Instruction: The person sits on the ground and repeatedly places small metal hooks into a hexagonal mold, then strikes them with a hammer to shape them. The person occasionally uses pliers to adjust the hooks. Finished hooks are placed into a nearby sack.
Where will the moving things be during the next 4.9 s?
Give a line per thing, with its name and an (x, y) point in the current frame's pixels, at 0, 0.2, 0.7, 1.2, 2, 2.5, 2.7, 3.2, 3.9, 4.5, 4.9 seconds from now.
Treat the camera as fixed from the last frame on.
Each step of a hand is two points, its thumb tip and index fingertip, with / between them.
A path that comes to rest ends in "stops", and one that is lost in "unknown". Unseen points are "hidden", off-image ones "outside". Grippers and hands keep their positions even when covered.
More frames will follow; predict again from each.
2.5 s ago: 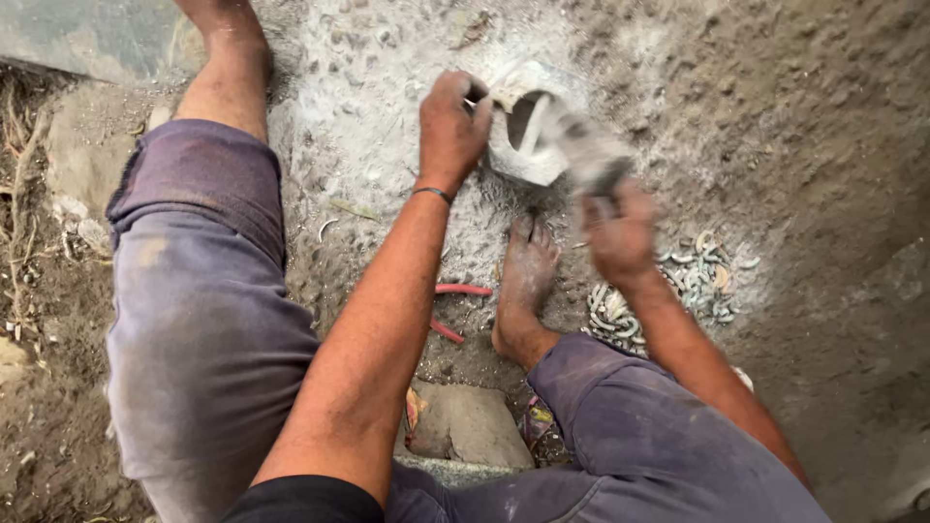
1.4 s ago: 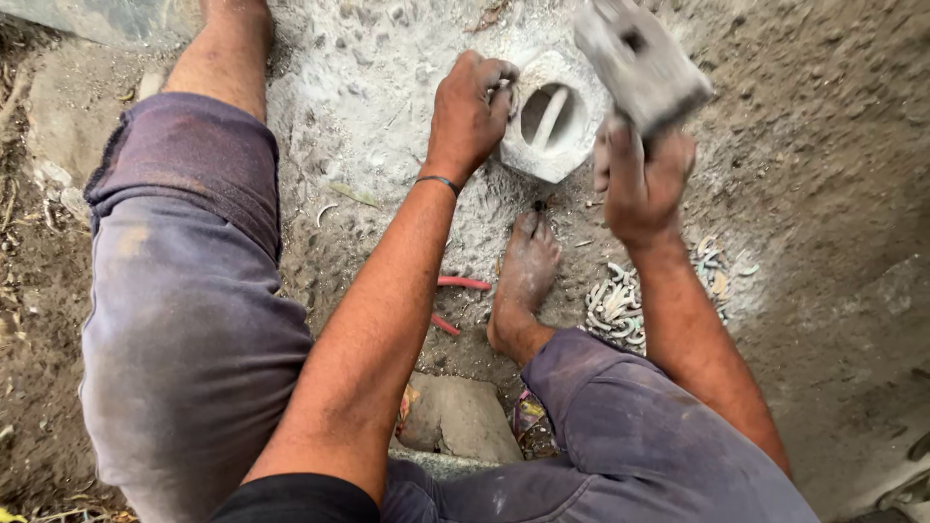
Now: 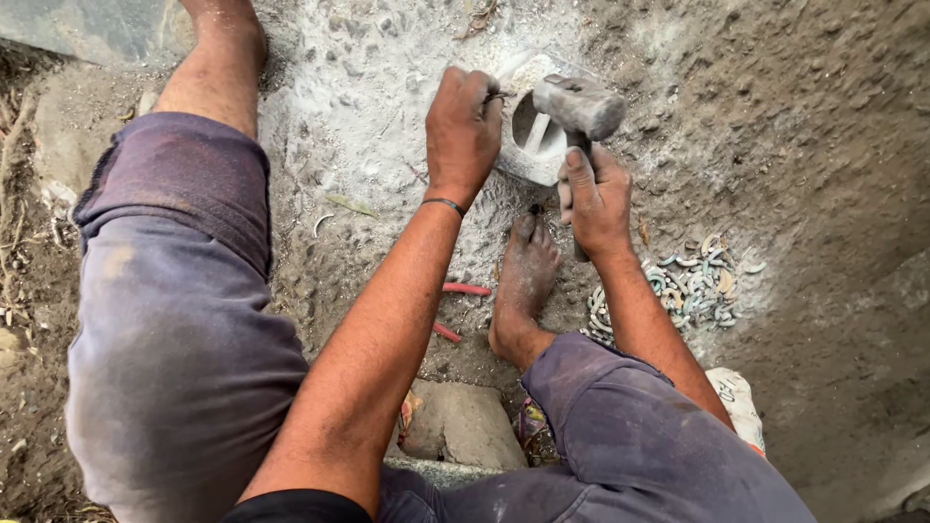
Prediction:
metal hammer: (578, 128) (564, 123) (548, 115) (565, 114) (540, 108) (539, 115) (550, 111) (545, 121) (526, 234) stops
small metal hook piece: (503, 94) (504, 101) (505, 102) (506, 100) (503, 103) (501, 105) (500, 105) (495, 99) (557, 149) hidden hidden
left hand: (496, 97)/(488, 94) (502, 105)/(491, 98) (504, 107)/(494, 103) (497, 104)/(485, 103) (497, 104)/(483, 100) (490, 107)/(479, 109) (495, 107)/(480, 105) (499, 107)/(488, 97) (546, 131)/(542, 139) (495, 50)/(486, 63) (492, 60)/(485, 75)
right hand: (574, 153)/(564, 175) (557, 154)/(557, 175) (540, 142)/(556, 171) (561, 142)/(559, 152) (532, 134)/(549, 150) (529, 141)/(544, 141) (556, 135)/(558, 151) (544, 150)/(553, 177) (561, 164)/(580, 146) (566, 150)/(572, 151) (570, 153)/(574, 155)

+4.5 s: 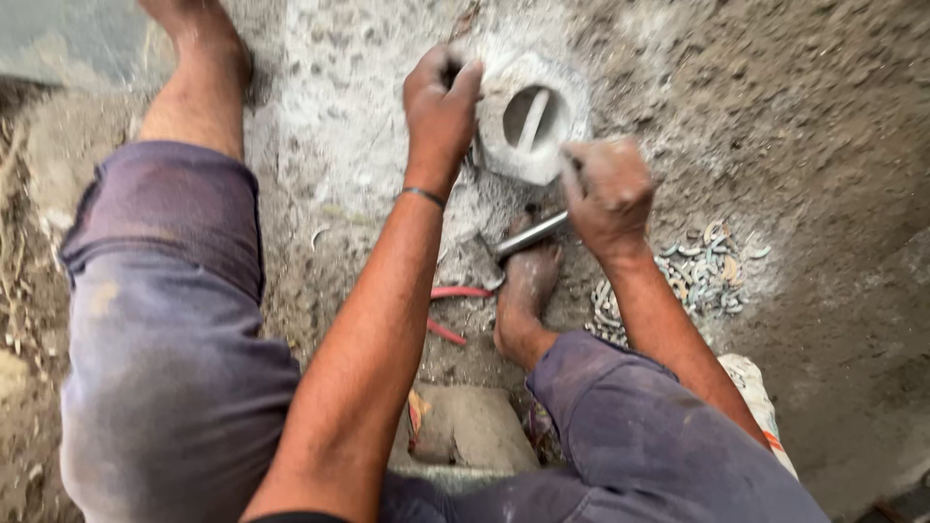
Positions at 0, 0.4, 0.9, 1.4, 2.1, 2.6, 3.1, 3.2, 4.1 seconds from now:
left hand: (476, 53)/(468, 66) (474, 63)/(468, 79) (478, 75)/(470, 88) (533, 128)/(516, 144) (544, 159)/(550, 147) (498, 80)/(501, 73) (505, 81)/(505, 75) (508, 83)/(507, 77) (507, 88)/(505, 86)
right hand: (555, 150)/(561, 151) (559, 153)/(563, 155) (562, 158)/(563, 162) (555, 169)/(562, 167) (559, 153)/(566, 150) (560, 172)/(568, 182) (560, 170)/(567, 178) (557, 174)/(566, 183) (563, 170)/(563, 165)

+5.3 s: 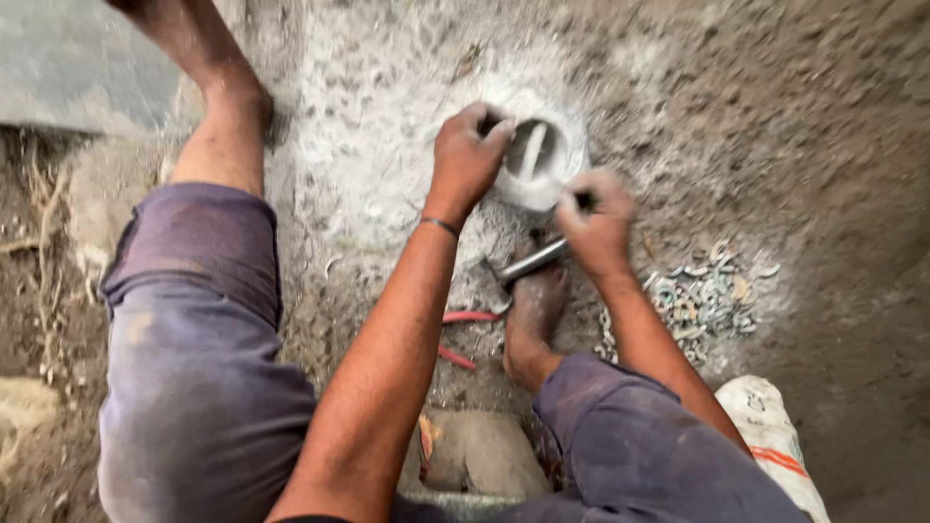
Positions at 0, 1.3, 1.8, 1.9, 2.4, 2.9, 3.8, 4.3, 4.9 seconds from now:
red-handled pliers: (450, 331) (450, 331) (450, 331) (450, 331) (450, 331) (450, 331) (520, 348) (546, 327) (534, 329)
left hand: (507, 131)/(504, 130) (495, 102)/(491, 79) (502, 117)/(498, 112) (505, 122)/(495, 126) (541, 232)/(549, 233) (467, 218)/(498, 220) (495, 166)/(539, 168) (512, 174)/(536, 182) (526, 170)/(524, 184)
right hand: (567, 199)/(578, 193) (567, 196)/(572, 189) (559, 193)/(567, 187) (562, 189)/(569, 181) (673, 280)/(685, 283) (522, 354)/(506, 312) (499, 341)/(496, 324) (505, 345)/(510, 343) (501, 350)/(512, 351)

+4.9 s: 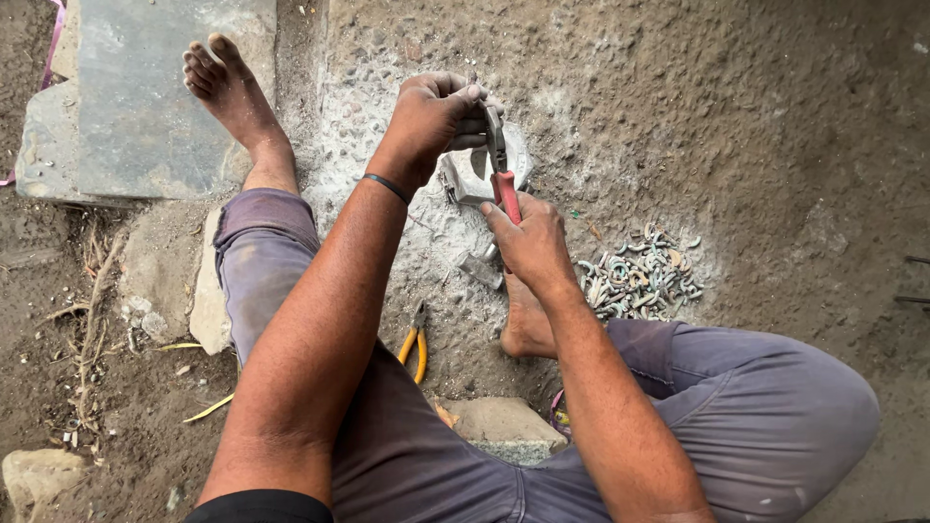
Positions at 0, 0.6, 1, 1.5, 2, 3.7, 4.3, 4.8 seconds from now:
red-handled pliers: (501, 177) (495, 183) (477, 232) (453, 286) (445, 295) stops
white sack with orange stripe: hidden hidden hidden hidden hidden (698, 400) (711, 375) (711, 375)
small metal hook piece: (474, 87) (482, 104) hidden hidden hidden hidden hidden hidden
left hand: (476, 87)/(477, 99) (478, 85)/(482, 99) (390, 32)/(403, 46) (498, 97)/(511, 95) (505, 214)/(530, 189) (425, 171)/(420, 151) (462, 198)/(460, 178) (487, 204)/(491, 183)
right hand: (487, 209)/(495, 221) (481, 208)/(483, 225) (464, 244)/(471, 281) (449, 309)/(462, 304) (488, 228)/(503, 213) (680, 337)/(685, 341) (559, 323)/(565, 322) (575, 315)/(582, 315)

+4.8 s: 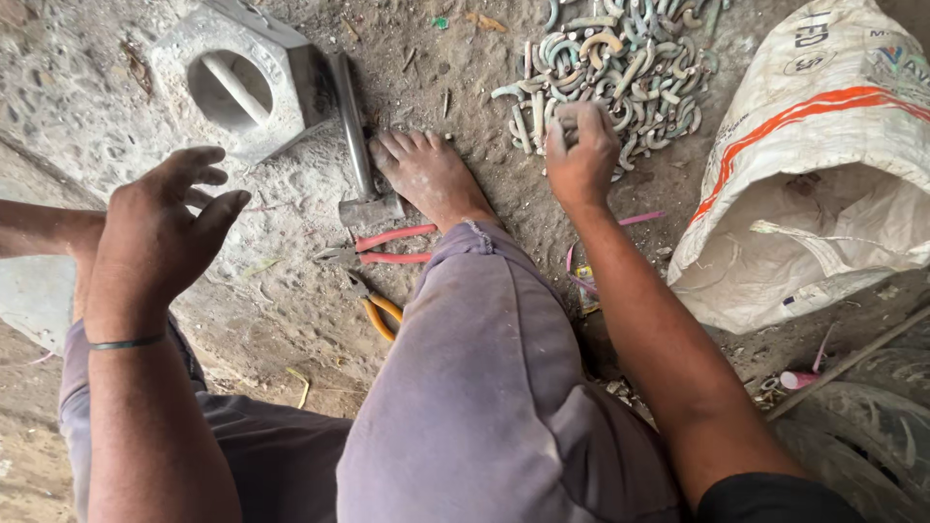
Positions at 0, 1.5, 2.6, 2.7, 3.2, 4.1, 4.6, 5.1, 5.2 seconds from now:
metal hammer: (360, 160) (360, 160) (360, 160) (360, 160) (378, 190) (184, 117) (186, 119) (219, 112) (170, 96)
small metal hook piece: hidden hidden (236, 147) (173, 154) (216, 141) (241, 143) stops
left hand: (242, 197)/(218, 154) (265, 213)/(243, 174) (210, 153)/(196, 150) (178, 158)/(172, 161) (211, 156)/(206, 157) (242, 162)/(243, 165) (242, 162)/(244, 165) (241, 159)/(242, 161) (241, 160)/(236, 163)
right hand: (554, 123)/(560, 118) (543, 94)/(548, 74) (271, 152)/(269, 140) (308, 167)/(296, 160) (388, 184)/(369, 168) (200, 132)/(244, 143) (195, 137)/(242, 145) (236, 137)/(279, 139) (184, 124)/(239, 131)

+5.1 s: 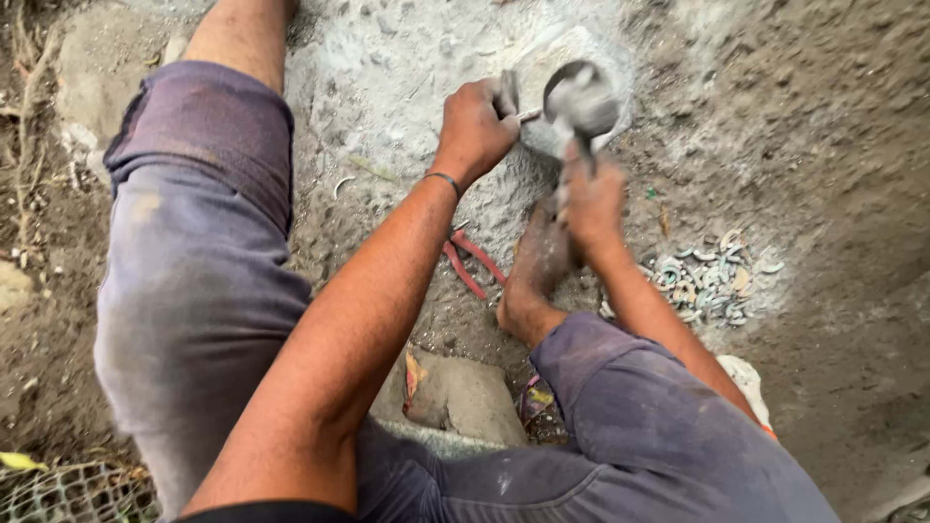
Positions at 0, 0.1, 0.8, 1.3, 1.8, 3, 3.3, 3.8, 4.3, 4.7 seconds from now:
metal hammer: (584, 119) (623, 108) (833, 178) (867, 122) (830, 103) (630, 183) (645, 135) (550, 216) (532, 224) (532, 224)
small metal hook piece: (529, 116) (530, 121) (526, 114) (529, 116) (526, 120) (527, 114) (526, 121) (527, 114) (579, 130) hidden
left hand: (506, 115)/(505, 116) (510, 119)/(506, 115) (508, 122)/(500, 117) (510, 124)/(504, 116) (501, 124)/(500, 118) (515, 117)/(507, 121) (513, 114)/(505, 121) (517, 112)/(514, 125) (570, 131)/(572, 150) (523, 68)/(514, 88)
right hand: (571, 143)/(570, 170) (613, 133)/(597, 161) (714, 209)/(654, 181) (733, 164)/(682, 149) (723, 153)/(677, 154) (596, 168)/(596, 179) (622, 171)/(619, 183) (548, 228)/(561, 233) (580, 142)/(584, 134) (593, 138)/(597, 137)

